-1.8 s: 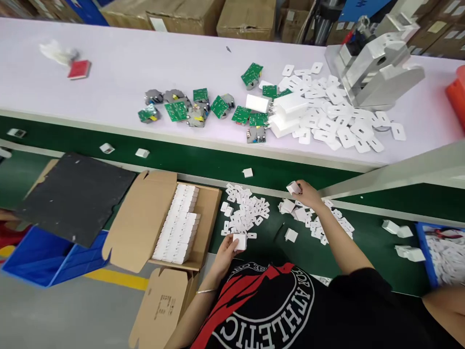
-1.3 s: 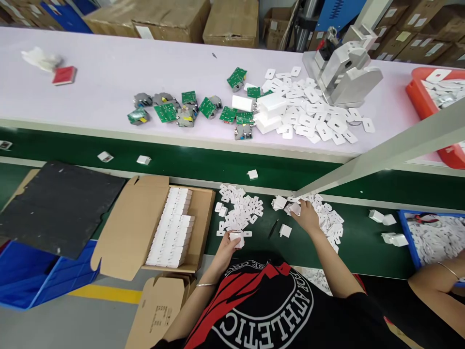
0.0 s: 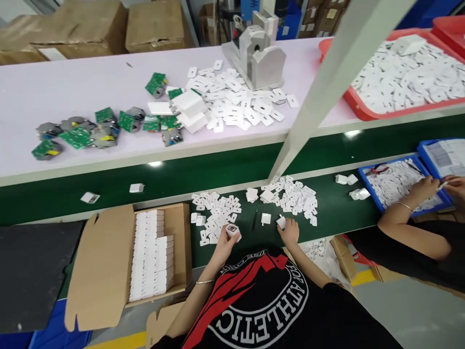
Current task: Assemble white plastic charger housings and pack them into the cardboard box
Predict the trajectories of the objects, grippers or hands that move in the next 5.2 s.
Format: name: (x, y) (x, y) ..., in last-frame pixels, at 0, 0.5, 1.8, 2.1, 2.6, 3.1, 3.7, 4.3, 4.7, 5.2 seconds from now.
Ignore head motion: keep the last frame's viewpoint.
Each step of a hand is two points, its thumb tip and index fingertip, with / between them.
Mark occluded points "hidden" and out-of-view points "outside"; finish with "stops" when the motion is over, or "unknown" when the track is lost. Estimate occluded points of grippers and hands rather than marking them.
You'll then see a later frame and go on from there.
white charger housing: (232, 231) (249, 234) (265, 248) (267, 246) (268, 252) (263, 252) (265, 272) (257, 260) (252, 253) (243, 259)
white slotted cover plate: hidden (302, 208) (262, 244) (263, 242) (264, 247) (259, 248) (263, 268) (256, 253) (253, 246) (246, 257)
left hand: (239, 232)/(234, 227) (253, 235)/(246, 226) (255, 247)/(262, 234) (256, 243)/(264, 229) (259, 244)/(266, 236) (254, 246)/(262, 236) (256, 272)/(266, 253) (246, 251)/(258, 241) (243, 244)/(253, 237) (236, 258)/(251, 245)
right hand: (279, 225)/(283, 219) (296, 206)/(300, 208) (269, 238)/(259, 230) (269, 239)/(264, 231) (268, 240)/(264, 236) (264, 242)/(260, 236) (263, 264)/(259, 252) (263, 246)/(251, 245) (251, 246)/(247, 243) (247, 253)/(246, 243)

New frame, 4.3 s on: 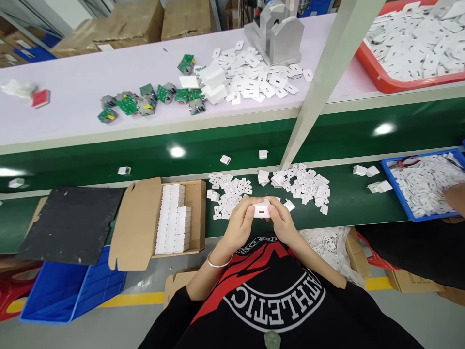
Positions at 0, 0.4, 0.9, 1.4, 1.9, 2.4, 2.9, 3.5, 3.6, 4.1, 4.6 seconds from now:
white charger housing: (262, 208) (258, 206) (250, 208) (237, 200) (186, 194) (189, 202) stops
white charger housing: (263, 177) (263, 177) (263, 177) (263, 177) (263, 177) (263, 177) (263, 177) (265, 177) (265, 177) (260, 194) (263, 202)
white slotted cover plate: (262, 211) (259, 208) (253, 215) hidden hidden hidden hidden hidden hidden hidden hidden
white slotted cover plate: hidden hidden hidden hidden hidden hidden hidden (302, 193) (301, 192) (276, 188) (265, 203)
left hand: (253, 206)/(265, 203) (251, 202)/(260, 202) (244, 210)/(257, 207) (234, 203)/(234, 187) (196, 195)/(187, 191) (190, 205)/(185, 201) (188, 200)/(183, 198) (266, 181)/(270, 173) (268, 180)/(270, 173) (254, 188)/(270, 185) (262, 200)/(271, 195)
right hand: (268, 204)/(258, 207) (257, 206)/(255, 206) (254, 211)/(253, 206) (242, 210)/(240, 193) (244, 210)/(240, 197) (300, 202)/(303, 198) (295, 189)/(298, 188) (299, 191)/(298, 194) (300, 190)/(298, 193) (282, 192)/(279, 185) (269, 209)/(266, 194)

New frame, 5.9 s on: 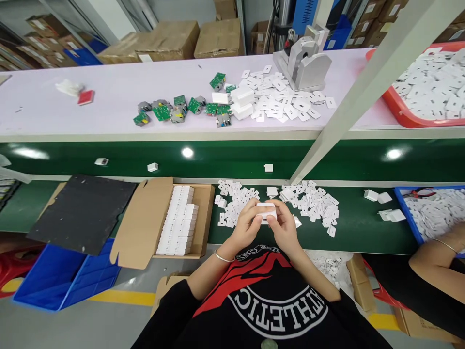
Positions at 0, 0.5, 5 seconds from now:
white charger housing: (266, 211) (256, 210) hidden
white slotted cover plate: (266, 220) (256, 217) hidden
left hand: (261, 216)/(274, 211) (239, 206)/(252, 196) (257, 178)/(257, 172)
right hand: (268, 214)/(267, 204) (260, 211)/(258, 202) unknown

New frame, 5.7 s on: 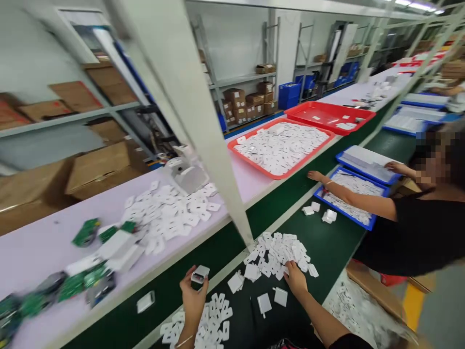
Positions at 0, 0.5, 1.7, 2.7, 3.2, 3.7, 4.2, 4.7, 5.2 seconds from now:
white charger housing: (200, 275) outside outside outside outside outside outside outside outside
white slotted cover plate: (286, 269) (281, 260) outside outside outside outside outside outside hidden
left hand: (204, 274)/(194, 271) outside outside outside outside outside outside outside outside
right hand: (288, 272)/(284, 266) (277, 260)/(279, 255) outside outside outside outside outside outside outside

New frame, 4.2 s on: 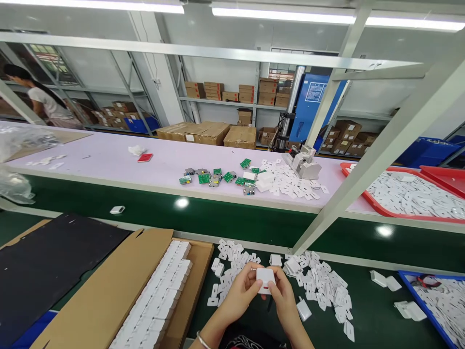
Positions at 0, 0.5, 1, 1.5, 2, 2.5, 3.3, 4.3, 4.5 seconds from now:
white charger housing: (265, 280) (266, 284) (253, 282) (232, 276) (220, 276) (219, 271) (198, 250) hidden hidden
white charger housing: (117, 209) (117, 209) (117, 209) (117, 209) (117, 209) (117, 209) (117, 209) (117, 209) (228, 205)
left hand: (264, 278)/(266, 273) (263, 283)/(265, 279) (248, 280)/(254, 271) (223, 287)/(230, 263) (212, 283)/(218, 265) (208, 279)/(217, 261) (206, 257)/(205, 248) (199, 240)/(196, 235) (212, 230)/(209, 221)
right hand: (269, 278)/(263, 276) (267, 281)/(264, 284) (253, 283)/(252, 277) (230, 285)/(233, 267) (217, 281)/(221, 269) (219, 280)/(221, 263) (233, 285)/(231, 262) (300, 318)/(308, 312) (304, 328)/(308, 322)

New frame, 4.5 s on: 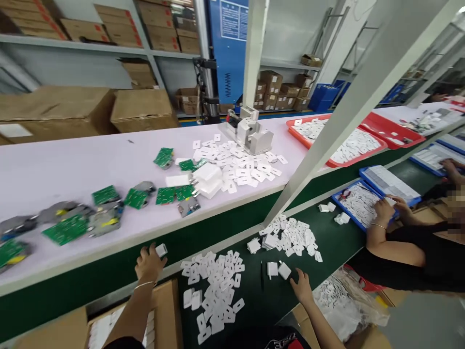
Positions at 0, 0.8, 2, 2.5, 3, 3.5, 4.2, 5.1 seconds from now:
white charger housing: (161, 250) (266, 239) outside outside outside (341, 303) (339, 301) (361, 337)
white slotted cover plate: hidden (301, 254) (300, 290) (287, 264) (297, 285) (304, 284) (302, 275) hidden
left hand: (164, 255)/(154, 246) (213, 250)/(204, 247) (283, 307)/(282, 289) (290, 316)/(280, 306) (254, 292)/(244, 288) (258, 276)/(250, 268) (258, 282)/(250, 274) (254, 294)/(246, 289)
right hand: (293, 278)/(293, 269) (298, 257)/(299, 251) (312, 284)/(299, 278) (292, 264)/(288, 262) (299, 284)/(299, 284) (308, 283)/(305, 283) (305, 275)/(303, 275) (274, 272)/(269, 264)

